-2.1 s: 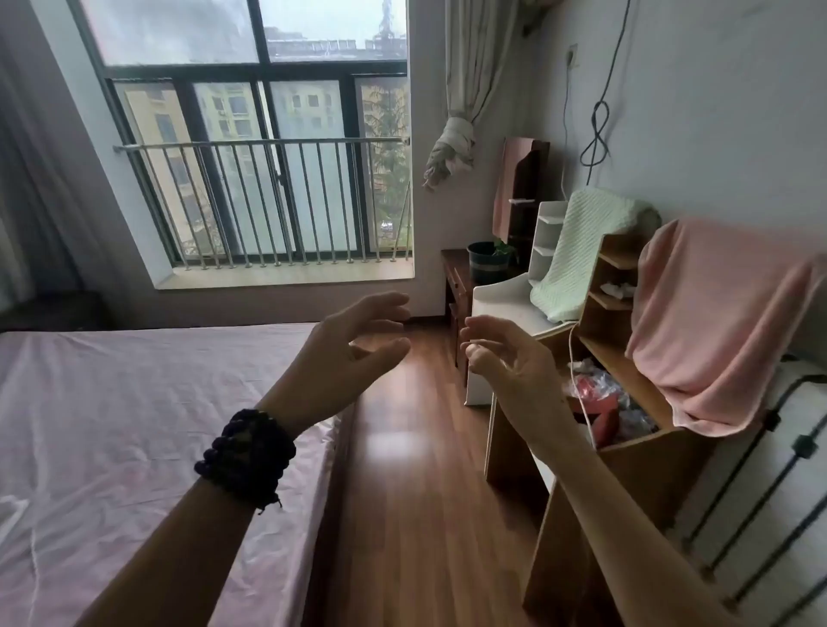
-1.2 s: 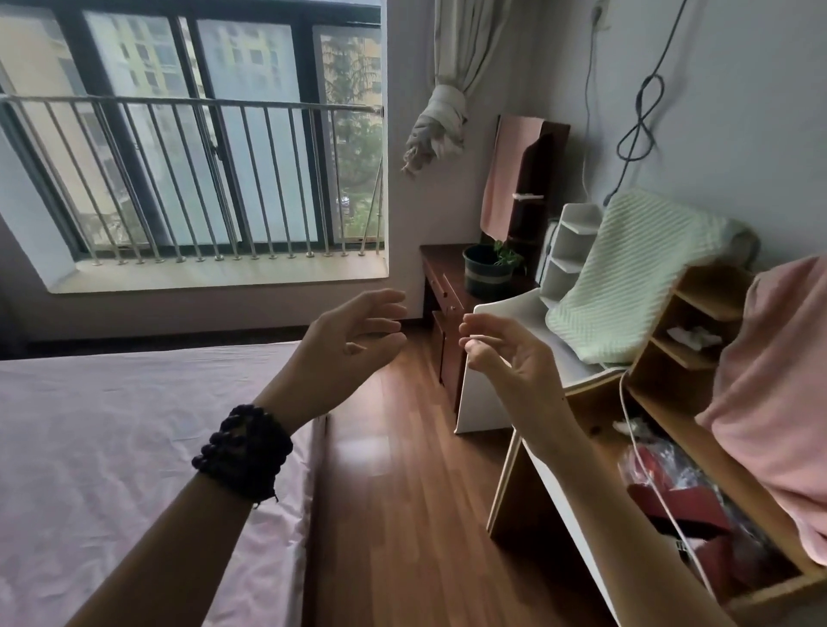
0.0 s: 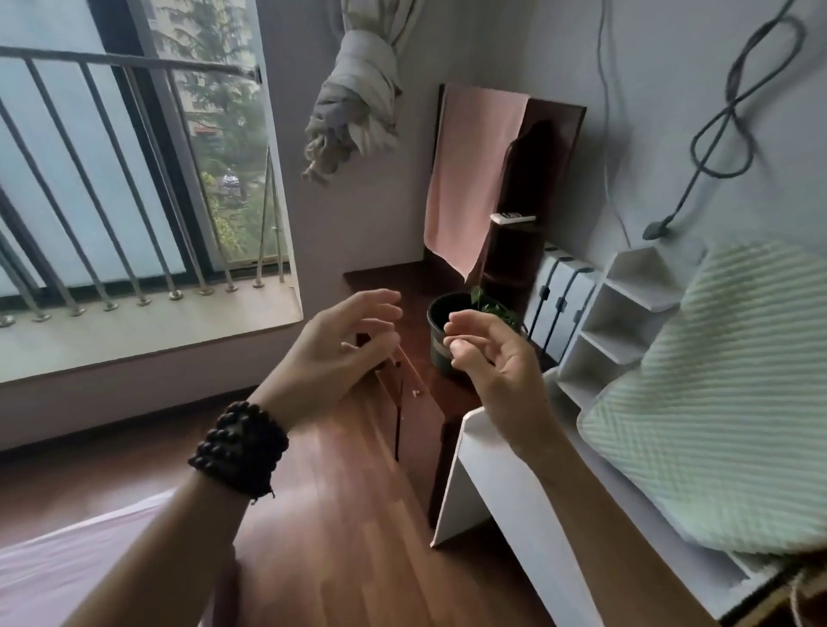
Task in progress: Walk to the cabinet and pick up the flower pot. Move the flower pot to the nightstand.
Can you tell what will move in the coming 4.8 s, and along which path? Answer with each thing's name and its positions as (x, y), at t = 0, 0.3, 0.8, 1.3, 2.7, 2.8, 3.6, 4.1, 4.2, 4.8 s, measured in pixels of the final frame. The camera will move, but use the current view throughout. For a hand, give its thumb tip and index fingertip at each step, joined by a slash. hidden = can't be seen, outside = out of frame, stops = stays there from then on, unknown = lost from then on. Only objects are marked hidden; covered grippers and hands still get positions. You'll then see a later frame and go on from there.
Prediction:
dark green flower pot with plant: (455, 328) (455, 328) (455, 328) (455, 328) (475, 327) (478, 325) (493, 336) (496, 339) (494, 334) (451, 279)
left hand: (391, 337)/(402, 296) (381, 276)/(392, 249) (413, 224)/(424, 208) (446, 235)/(460, 225) (439, 301)/(440, 295) (447, 296)/(446, 296) (477, 284)/(479, 318) (479, 287)/(485, 313) (474, 285)/(480, 311) (412, 238)/(430, 263)
right hand: (455, 343)/(446, 319) (423, 284)/(422, 264) (442, 239)/(445, 227) (459, 242)/(466, 234) (477, 338)/(489, 338) (483, 331)/(493, 329) (520, 324)/(505, 346) (520, 336)/(502, 349) (518, 329)/(502, 338) (478, 267)/(463, 278)

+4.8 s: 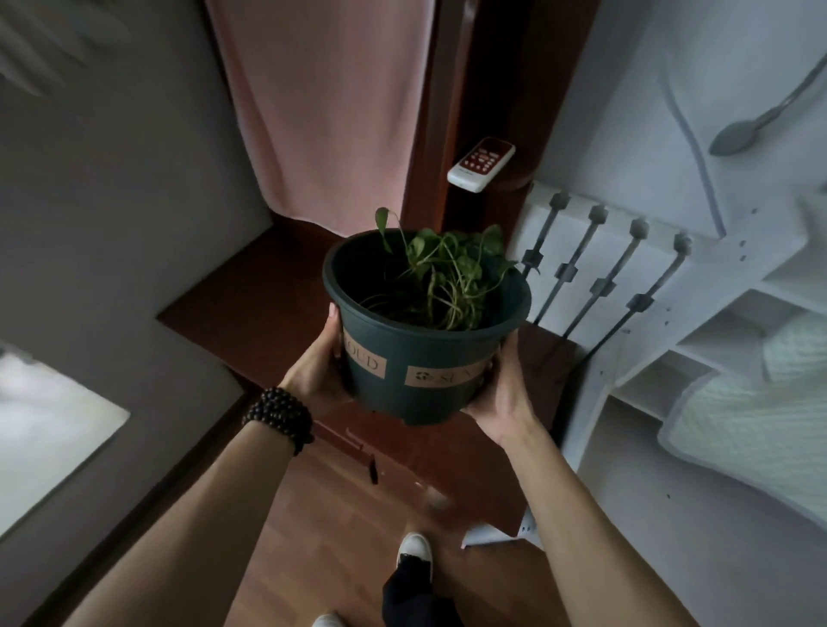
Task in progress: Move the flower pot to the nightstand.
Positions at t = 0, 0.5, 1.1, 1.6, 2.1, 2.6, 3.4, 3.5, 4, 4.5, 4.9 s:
dark green flower pot with plant: (424, 324) (94, 255) outside hidden hidden hidden hidden hidden hidden hidden hidden
left hand: (335, 304)/(380, 321) outside/(56, 244) unknown
right hand: (507, 320)/(458, 326) (254, 203)/(186, 229) outside unknown

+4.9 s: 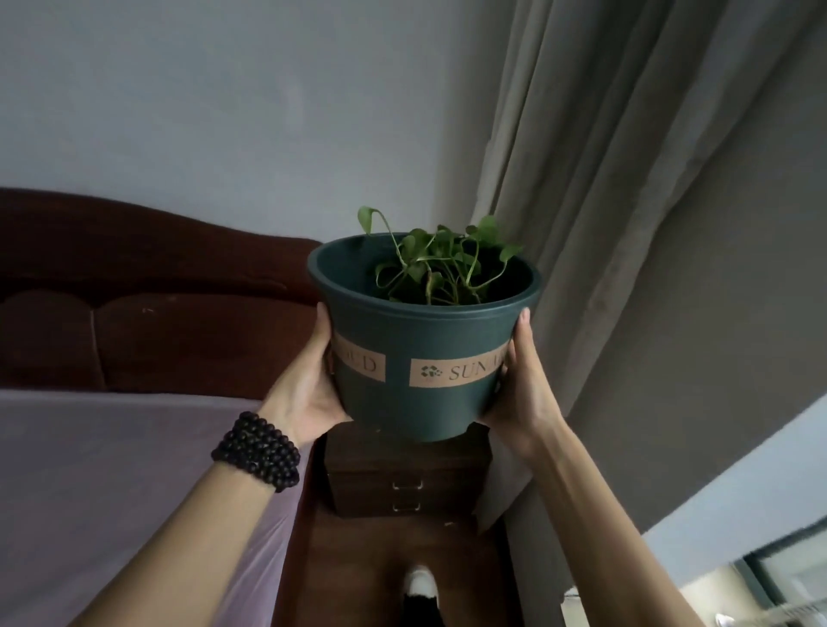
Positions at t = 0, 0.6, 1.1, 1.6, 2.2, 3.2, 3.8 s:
dark green flower pot with plant: (424, 334) (423, 296) (413, 341) (409, 364) (406, 371) stops
left hand: (333, 304)/(377, 328) (376, 281)/(398, 298) (377, 331)/(391, 349) (375, 361)/(390, 371) (373, 370)/(385, 383) (355, 379)/(376, 376) (358, 363)/(371, 370)
right hand: (519, 307)/(462, 314) (468, 280)/(440, 292) (450, 338)/(430, 347) (443, 365)/(426, 368) (438, 371)/(423, 372) (445, 378)/(427, 378) (440, 372)/(434, 382)

